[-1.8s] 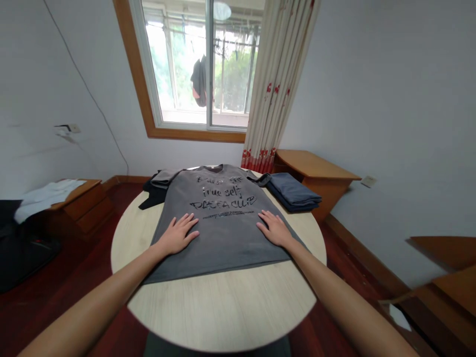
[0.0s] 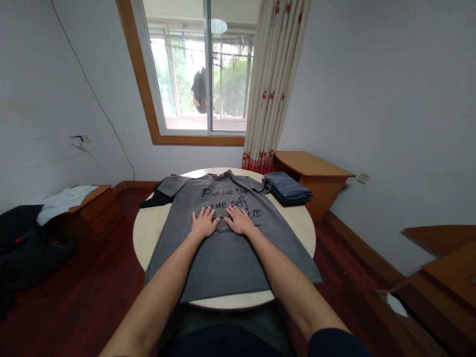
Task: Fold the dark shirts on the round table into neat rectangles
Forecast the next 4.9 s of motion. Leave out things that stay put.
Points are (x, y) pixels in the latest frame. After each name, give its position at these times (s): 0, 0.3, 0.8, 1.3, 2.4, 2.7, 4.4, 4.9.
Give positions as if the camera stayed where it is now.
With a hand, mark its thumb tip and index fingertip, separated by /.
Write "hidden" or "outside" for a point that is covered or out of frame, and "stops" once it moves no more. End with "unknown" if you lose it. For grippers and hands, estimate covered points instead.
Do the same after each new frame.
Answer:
gray printed T-shirt: (222, 226) (222, 226) (225, 226) (227, 228) (224, 214) (224, 222) stops
left hand: (220, 219)/(216, 211) (205, 215)/(199, 208) (178, 214)/(177, 212) (175, 220)/(177, 218) (177, 164)/(172, 165) (206, 183)/(204, 183) (163, 173)/(158, 171) (190, 177)/(186, 178)
right hand: (225, 218)/(227, 210) (240, 214)/(244, 206) (271, 211)/(270, 208) (278, 218)/(276, 216) (267, 171)/(276, 164) (236, 188)/(239, 183) (234, 200)/(235, 196) (234, 200)/(235, 196)

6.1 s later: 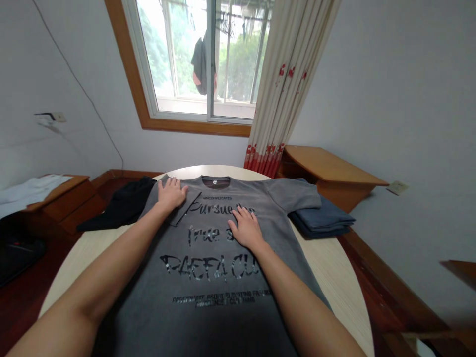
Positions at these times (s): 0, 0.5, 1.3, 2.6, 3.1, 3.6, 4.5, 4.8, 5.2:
gray printed T-shirt: (208, 253) (213, 252) (216, 252) (221, 253) (218, 255) (198, 248) (211, 253) (210, 254) (208, 256)
left hand: (187, 186)/(180, 180) (195, 202)/(190, 192) (195, 203)/(191, 193) (246, 186)/(243, 189) unknown
right hand: (230, 221)/(232, 211) (259, 198)/(259, 194) (259, 202)/(256, 195) (270, 216)/(263, 214) (254, 215)/(260, 219) (260, 217)/(265, 217) (261, 217)/(261, 218) (253, 213)/(258, 214) (255, 213)/(260, 204)

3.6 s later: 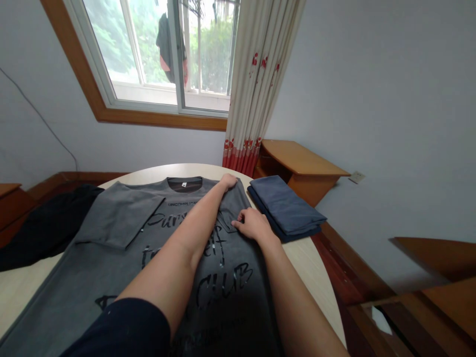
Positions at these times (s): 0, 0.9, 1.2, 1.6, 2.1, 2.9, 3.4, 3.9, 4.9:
gray printed T-shirt: (167, 263) (183, 266) (181, 268) (179, 271) (179, 271) (179, 271) (179, 279) (195, 312) (196, 294)
left hand: (240, 181)/(237, 178) (218, 192)/(215, 193) (233, 192)/(234, 187) (236, 191)/(235, 184) (228, 195)/(225, 186) (92, 279)/(86, 255) outside/(26, 351) outside (131, 188)/(122, 189)
right hand: (233, 223)/(238, 222) (233, 224)/(234, 225) (224, 220)/(231, 220) (228, 219)/(234, 207) (228, 219)/(234, 207) (208, 239)/(214, 222) (184, 282)/(195, 254) (121, 323)/(128, 299) outside

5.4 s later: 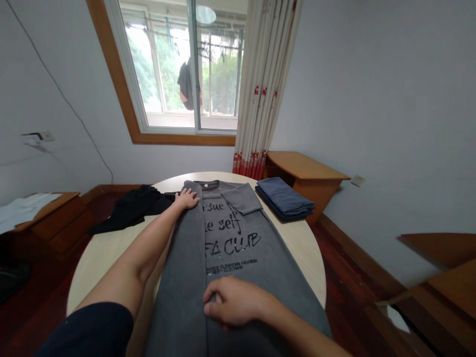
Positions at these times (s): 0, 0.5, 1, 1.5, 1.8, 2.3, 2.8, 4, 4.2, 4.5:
gray printed T-shirt: (219, 253) (217, 245) (216, 239) (219, 244) (219, 244) (220, 254) (218, 258) (216, 253) (216, 249) (215, 247)
right hand: (208, 306)/(201, 301) (229, 254)/(230, 235) (225, 235)/(228, 221) (226, 237)/(229, 223) (233, 250)/(236, 234) (186, 316)/(189, 293) (241, 275)/(243, 270) unknown

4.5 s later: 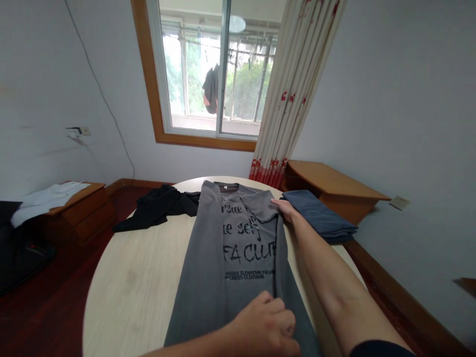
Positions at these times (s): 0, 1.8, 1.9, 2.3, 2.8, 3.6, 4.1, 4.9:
gray printed T-shirt: (235, 262) (231, 261) (229, 257) (232, 269) (233, 269) (245, 313) (236, 241) (249, 289)
right hand: (268, 199)/(267, 203) (246, 185)/(247, 184) (246, 193)/(247, 191) (255, 277)/(246, 252) (285, 274)/(270, 260) (334, 343)/(322, 350) (274, 249)/(278, 244) (275, 236)/(274, 226)

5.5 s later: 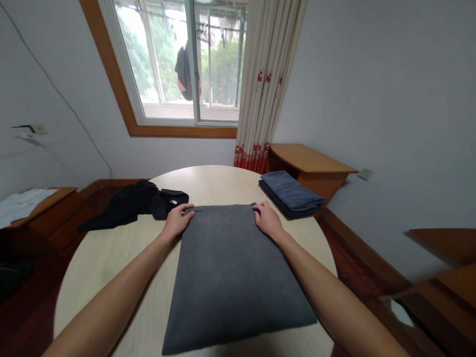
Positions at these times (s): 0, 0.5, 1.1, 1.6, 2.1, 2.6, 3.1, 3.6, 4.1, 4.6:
gray printed T-shirt: (229, 266) (231, 265) (230, 263) (221, 241) (221, 241) (223, 237) (222, 214) (222, 209) (223, 215) (223, 215)
left hand: (196, 210)/(194, 205) (220, 232)/(219, 218) (193, 212)/(190, 209) (215, 217)/(215, 208) (191, 263)/(197, 241) (181, 288)/(194, 279) (178, 183)/(186, 196) (187, 204)/(186, 193) (224, 217)/(224, 209) (209, 206)/(199, 199)
right hand: (257, 211)/(252, 208) (234, 227)/(233, 213) (256, 215)/(257, 206) (226, 213)/(226, 202) (253, 238)/(251, 225) (280, 260)/(267, 254) (260, 193)/(257, 198) (254, 201)/(254, 192) (222, 214)/(220, 204) (236, 207)/(241, 198)

